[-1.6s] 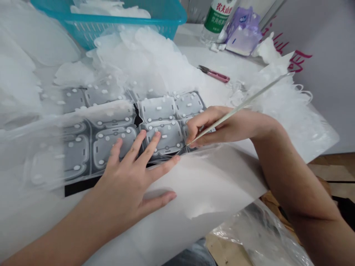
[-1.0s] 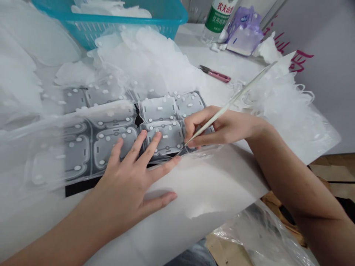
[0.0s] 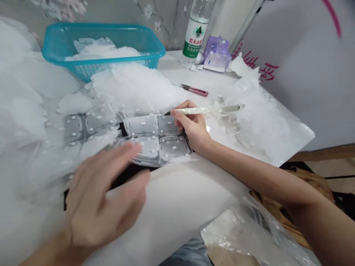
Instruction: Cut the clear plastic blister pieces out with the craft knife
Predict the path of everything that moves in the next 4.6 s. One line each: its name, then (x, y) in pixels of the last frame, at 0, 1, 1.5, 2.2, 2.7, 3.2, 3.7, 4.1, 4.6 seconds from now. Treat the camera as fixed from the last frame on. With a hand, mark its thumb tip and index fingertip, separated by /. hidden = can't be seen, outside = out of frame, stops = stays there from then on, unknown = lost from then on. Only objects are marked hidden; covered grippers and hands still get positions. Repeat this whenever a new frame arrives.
long pale craft knife: (206, 110) (198, 114) (214, 133) (209, 125) (220, 118) (216, 117) (215, 125) (219, 123) (221, 118)
clear plastic blister sheet: (111, 146) (114, 137) stops
left hand: (140, 183)/(153, 175) (167, 180)/(177, 150) (169, 181)/(174, 150) (166, 179)/(174, 154) (166, 180)/(175, 156) (166, 179)/(169, 153) stops
right hand: (169, 111)/(179, 114) (171, 141)/(180, 138) (173, 145)/(183, 150) (173, 143)/(183, 146) (183, 141)/(194, 143) (177, 140)/(188, 143) (176, 143)/(186, 147) (178, 142)/(191, 147) (183, 141)/(194, 146)

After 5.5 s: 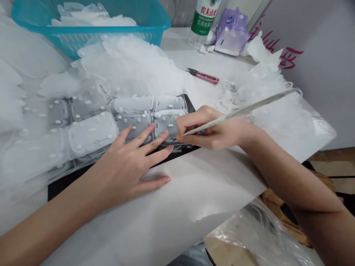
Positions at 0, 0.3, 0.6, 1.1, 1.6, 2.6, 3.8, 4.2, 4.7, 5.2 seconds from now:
long pale craft knife: (237, 113) (238, 106) (233, 111) (240, 110) (236, 111) (240, 102) (238, 106) (240, 107) (238, 103) (236, 104)
left hand: (167, 177)/(171, 149) (167, 177)/(171, 149) (167, 177)/(170, 150) (167, 176)/(171, 148) (167, 175)/(171, 149) (166, 174)/(171, 150) (171, 172)/(175, 148) stops
right hand: (181, 138)/(194, 144) (185, 137)/(199, 142) (179, 139)/(192, 144) (185, 137)/(197, 142) (182, 138)/(195, 143) (190, 136)/(199, 142) stops

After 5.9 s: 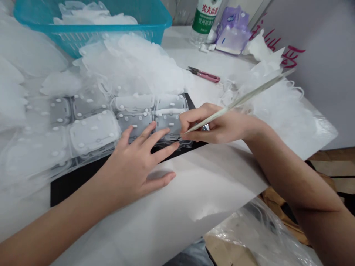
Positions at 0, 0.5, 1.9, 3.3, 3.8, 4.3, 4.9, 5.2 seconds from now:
long pale craft knife: (236, 103) (238, 99) (230, 93) (240, 99) (237, 93) (252, 76) (235, 109) (251, 75)
left hand: (170, 169)/(175, 146) (170, 169)/(176, 146) (173, 168)/(176, 144) (174, 169)/(176, 146) (174, 169)/(176, 146) (162, 155)/(160, 149) (176, 177)/(178, 143) (178, 173)/(174, 139)
right hand: (186, 136)/(197, 141) (189, 135)/(200, 140) (188, 136)/(195, 140) (193, 136)/(202, 143) (192, 135)/(200, 140) (186, 112)/(198, 112) (178, 121)/(190, 128) (196, 104)/(208, 109)

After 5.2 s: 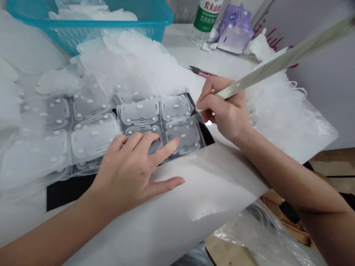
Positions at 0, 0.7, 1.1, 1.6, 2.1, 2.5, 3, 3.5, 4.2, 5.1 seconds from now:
long pale craft knife: (258, 75) (244, 75) (234, 107) (232, 112) (255, 93) (263, 74) (216, 121) (221, 156) stops
clear plastic blister sheet: (106, 132) (108, 131) (108, 133) (109, 134) (109, 134) (109, 134) (109, 134) (91, 172) (102, 199) (103, 197)
left hand: (180, 176)/(175, 141) (179, 177)/(188, 155) (178, 182)/(189, 164) (167, 155)/(167, 142) (170, 156)/(166, 138) (169, 156)/(166, 136) (108, 173)/(90, 142) outside/(60, 215) outside outside/(13, 164)
right hand: (198, 104)/(212, 110) (191, 115)/(203, 118) (179, 129)/(184, 129) (181, 134)/(184, 135) (198, 130)/(201, 132) (197, 117)/(199, 118) (212, 104)/(209, 100) (210, 147)/(201, 129) (134, 241)/(118, 234) outside

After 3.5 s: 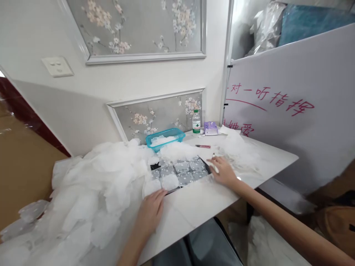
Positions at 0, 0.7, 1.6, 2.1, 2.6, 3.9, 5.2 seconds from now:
clear plastic blister sheet: (175, 176) (178, 189) (176, 193) (177, 194) stops
left hand: (160, 200)/(167, 192) (147, 197)/(140, 202) (155, 177)/(156, 177) (158, 179)/(158, 178) (161, 185)/(163, 184) (158, 178)/(158, 178) (158, 176)/(157, 181)
right hand: (211, 166)/(206, 162) (190, 185)/(186, 186) (154, 173)/(153, 170) (155, 174)/(154, 175) (203, 141)/(198, 142) (163, 167)/(164, 169) (163, 163)/(162, 165)

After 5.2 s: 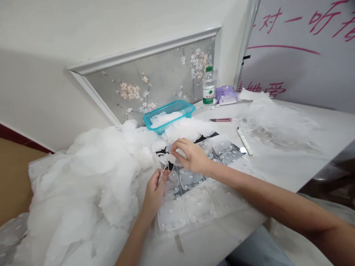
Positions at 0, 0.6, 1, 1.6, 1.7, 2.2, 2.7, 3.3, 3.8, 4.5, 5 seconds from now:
clear plastic blister sheet: (200, 187) (199, 187) (200, 187) (199, 186) (199, 187) (199, 185) (201, 185) (201, 179) stops
bunch of cut translucent plastic pieces: (187, 130) (187, 130) (187, 130) (187, 130) (187, 130) (187, 130) (187, 130) (179, 132) (175, 130) (176, 119) (161, 80)
single clear plastic blister piece: hidden hidden hidden hidden hidden (172, 154) (229, 102) hidden hidden hidden hidden
left hand: (169, 171)/(169, 177) (163, 174)/(165, 178) (166, 172)/(166, 181) (163, 174)/(165, 175) (166, 174)/(167, 172) (171, 179)/(169, 188) (175, 192)/(165, 201) (172, 146)/(166, 140) (171, 134)/(166, 130) (177, 122)/(174, 120) unknown
right hand: (173, 152)/(172, 154) (167, 174)/(161, 170) (169, 162)/(167, 163) (168, 170)/(166, 169) (166, 174)/(165, 172) (180, 147)/(173, 147) (230, 102)/(223, 105) (183, 140)/(194, 116) (181, 136)/(184, 119) (181, 122)/(182, 120) (166, 81)/(166, 78)

